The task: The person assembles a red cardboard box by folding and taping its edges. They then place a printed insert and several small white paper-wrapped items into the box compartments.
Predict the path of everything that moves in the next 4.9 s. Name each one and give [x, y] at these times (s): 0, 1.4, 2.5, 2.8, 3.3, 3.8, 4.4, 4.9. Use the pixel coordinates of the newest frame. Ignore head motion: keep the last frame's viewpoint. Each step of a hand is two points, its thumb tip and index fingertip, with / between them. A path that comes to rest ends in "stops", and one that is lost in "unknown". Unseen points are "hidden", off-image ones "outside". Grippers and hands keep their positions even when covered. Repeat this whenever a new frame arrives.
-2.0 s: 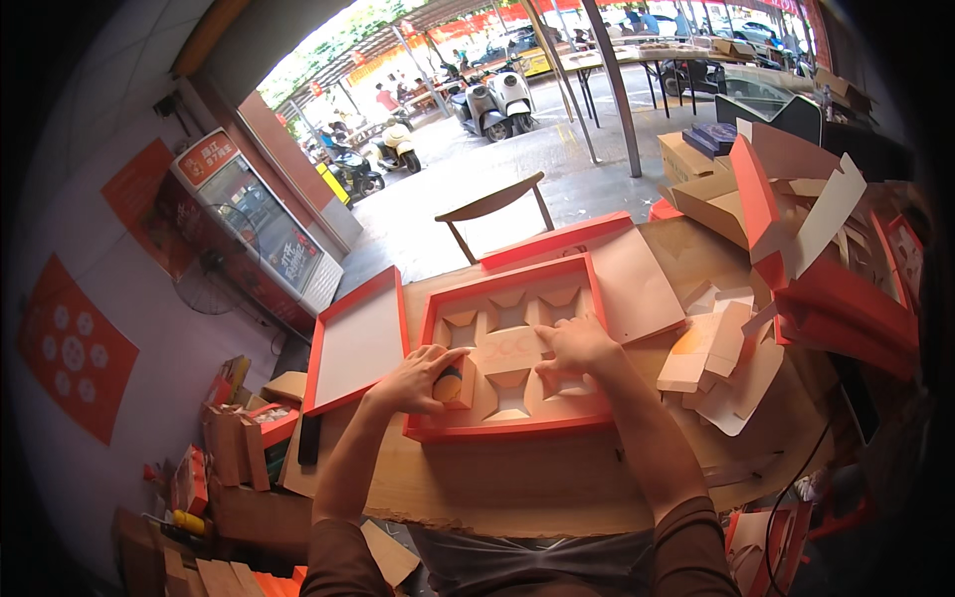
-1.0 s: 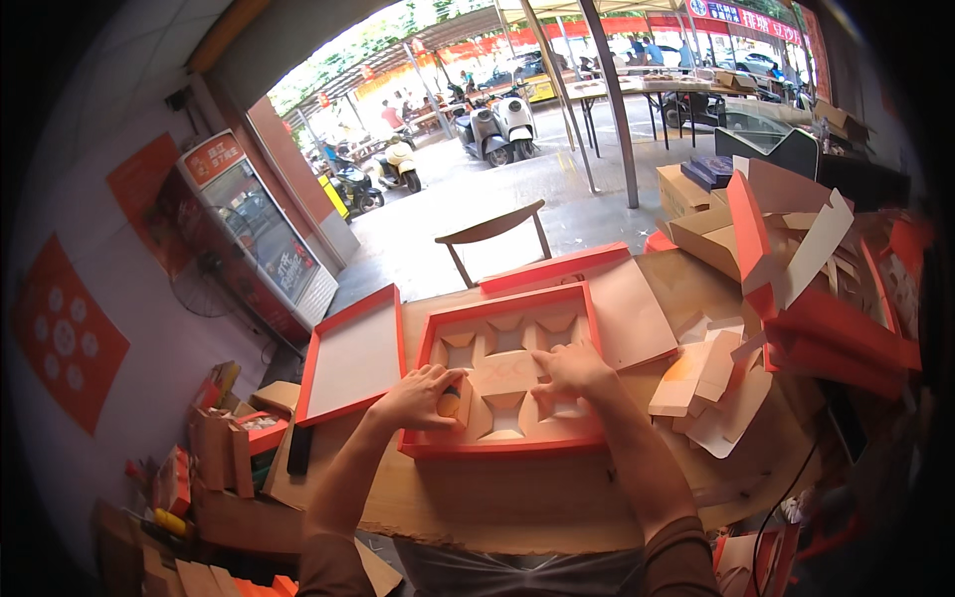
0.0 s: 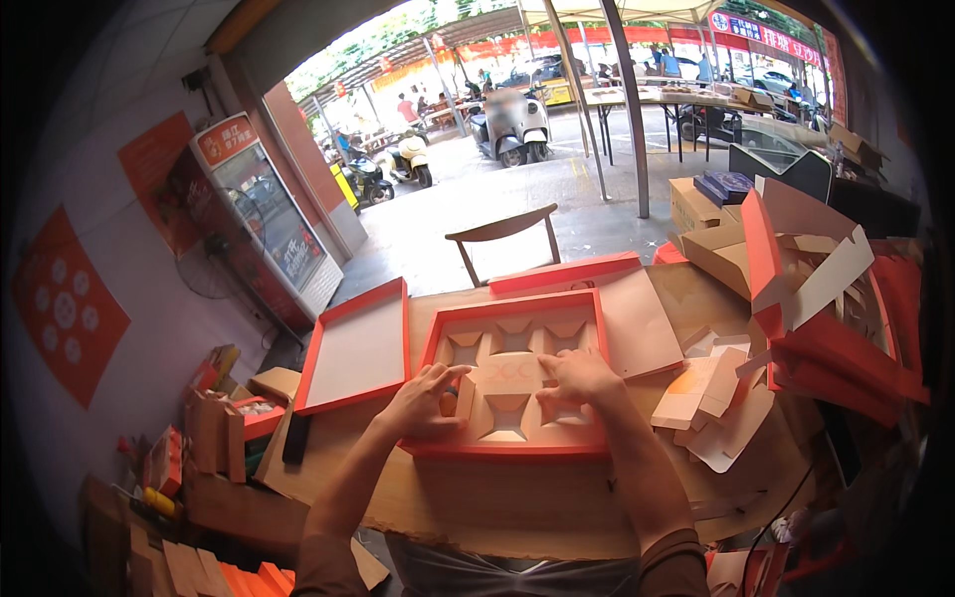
small printed cardboard box: [698, 388] [698, 388] [703, 379] [653, 320] [500, 356] [538, 318] [505, 382] [500, 386]
left hand: [462, 423]/[468, 369] [476, 414]/[472, 363] [676, 447]/[683, 398] [607, 408]/[608, 352] [481, 366]/[483, 327] [503, 370]/[461, 298] [479, 346]/[487, 309] [484, 352]/[497, 325]
right hand: [539, 398]/[544, 359] [532, 397]/[534, 350] [440, 569]/[421, 529] [486, 489]/[464, 424] [524, 404]/[525, 280] [513, 357]/[552, 280] [504, 409]/[507, 326] [499, 404]/[510, 296]

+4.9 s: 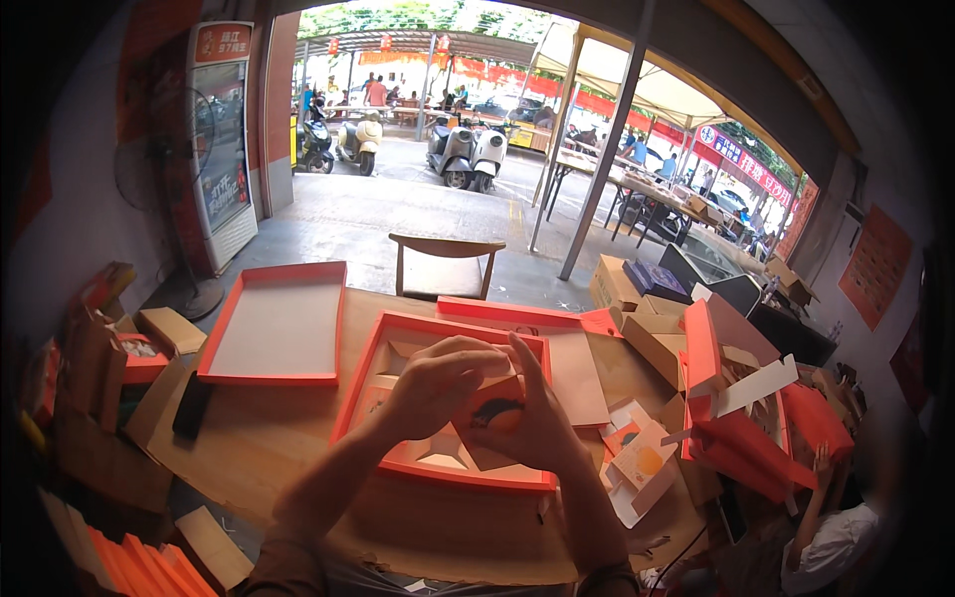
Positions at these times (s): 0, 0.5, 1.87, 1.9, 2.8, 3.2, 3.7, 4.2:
small printed cardboard box: [491, 416] [495, 426] [516, 367] [529, 357] [489, 371] [485, 369] [469, 379] [489, 392]
left hand: [481, 380]/[503, 358] [493, 409]/[523, 386] [443, 334]/[449, 306] [444, 337]/[447, 306] [472, 399]/[480, 383] [454, 374]/[468, 364] [466, 394]/[441, 309] [482, 409]/[486, 368]
right hand: [469, 432]/[514, 332] [477, 424]/[512, 333] [574, 348]/[558, 324] [585, 347]/[569, 323] [515, 377]/[520, 332] [480, 413]/[513, 339] [523, 369]/[474, 356] [520, 361]/[471, 359]

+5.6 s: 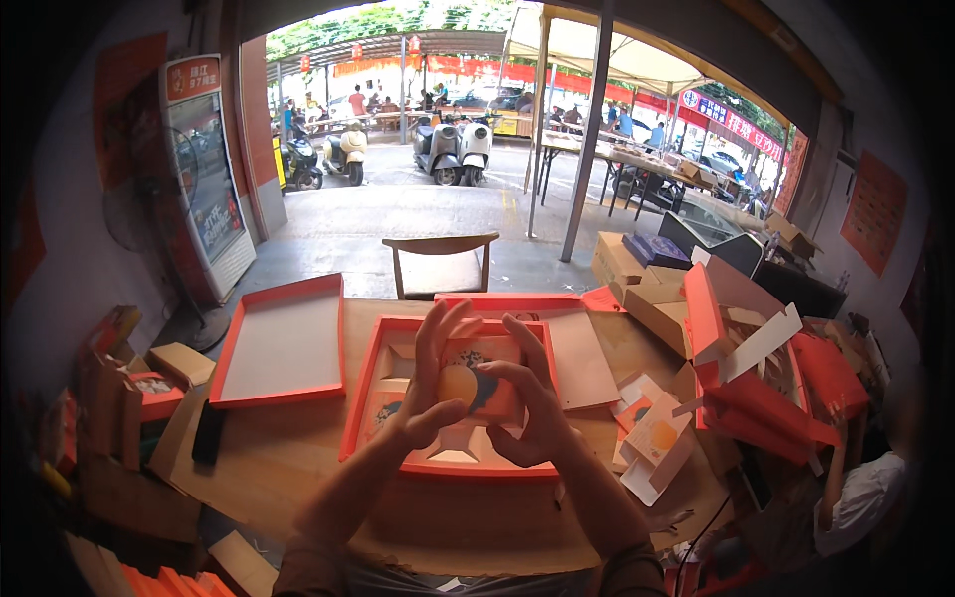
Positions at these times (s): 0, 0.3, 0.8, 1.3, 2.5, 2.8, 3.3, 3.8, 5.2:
small printed cardboard box: [477, 385] [480, 386] [456, 400] [459, 431] [463, 433] [460, 432] [459, 431] [457, 434] [466, 434]
left hand: [461, 412]/[445, 302] [479, 437]/[492, 335] [449, 428]/[467, 364] [449, 458]/[468, 404] [438, 445]/[448, 402] [432, 430]/[439, 379] [435, 428]/[446, 378] [430, 436]/[445, 399] [475, 436]/[476, 415]
right hand: [481, 422]/[486, 353] [490, 412]/[522, 313] [473, 387]/[494, 333] [476, 423]/[485, 384] [483, 458]/[453, 396] [482, 456]/[450, 402] [482, 457]/[451, 402] [479, 462]/[450, 405] [471, 455]/[488, 376]

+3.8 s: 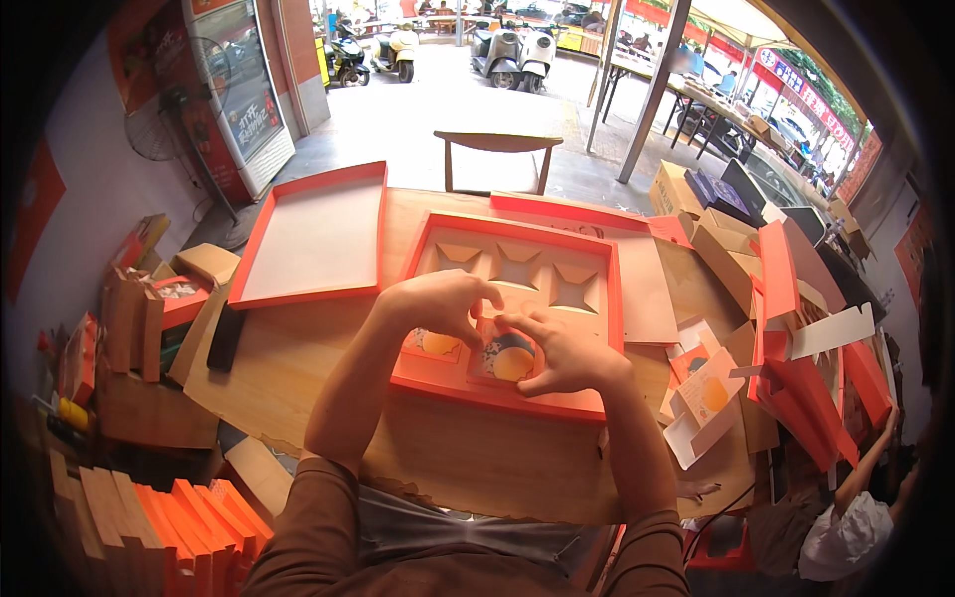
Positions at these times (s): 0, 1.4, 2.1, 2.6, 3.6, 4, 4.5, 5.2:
small printed cardboard box: [507, 355] [516, 356] [509, 362] [513, 366] [520, 373] stops
small printed cardboard box: [710, 391] [710, 391] [710, 391] [710, 391] [615, 305] [502, 326] [563, 259] [536, 309]
left hand: [473, 351]/[494, 310] [524, 357]/[526, 333] [538, 345]/[544, 307] [540, 353]/[555, 316] [570, 296]/[576, 285] [509, 274]/[506, 266] [559, 314]/[555, 274] [528, 296]/[528, 246]
right hand: [523, 388]/[500, 317] [515, 378]/[545, 289] [589, 343]/[614, 270] [560, 383]/[575, 290] [591, 371]/[634, 269] [518, 352]/[534, 255] [558, 294]/[627, 221] [539, 322]/[567, 259]

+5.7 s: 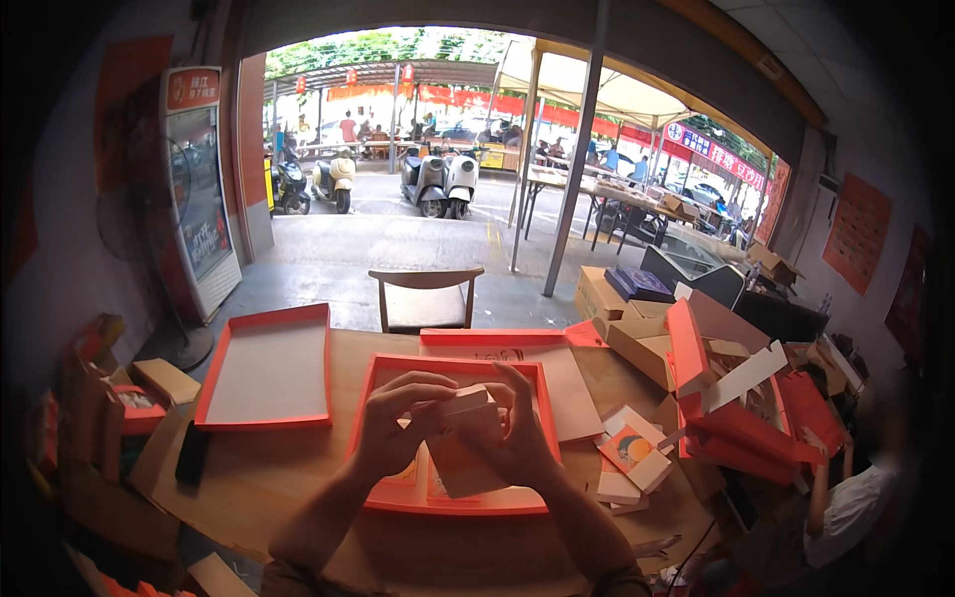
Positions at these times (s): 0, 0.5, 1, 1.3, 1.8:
small printed cardboard box: [464, 433] [471, 449] [517, 392] [456, 406] [431, 380]
left hand: [443, 409]/[452, 394] [466, 429]/[482, 403] [453, 418]/[444, 359] [475, 438]/[439, 354] [422, 407]/[419, 373]
right hand: [463, 428]/[488, 371] [470, 416]/[476, 381] [558, 371]/[539, 357] [515, 380]/[497, 376] [462, 435]/[494, 362]

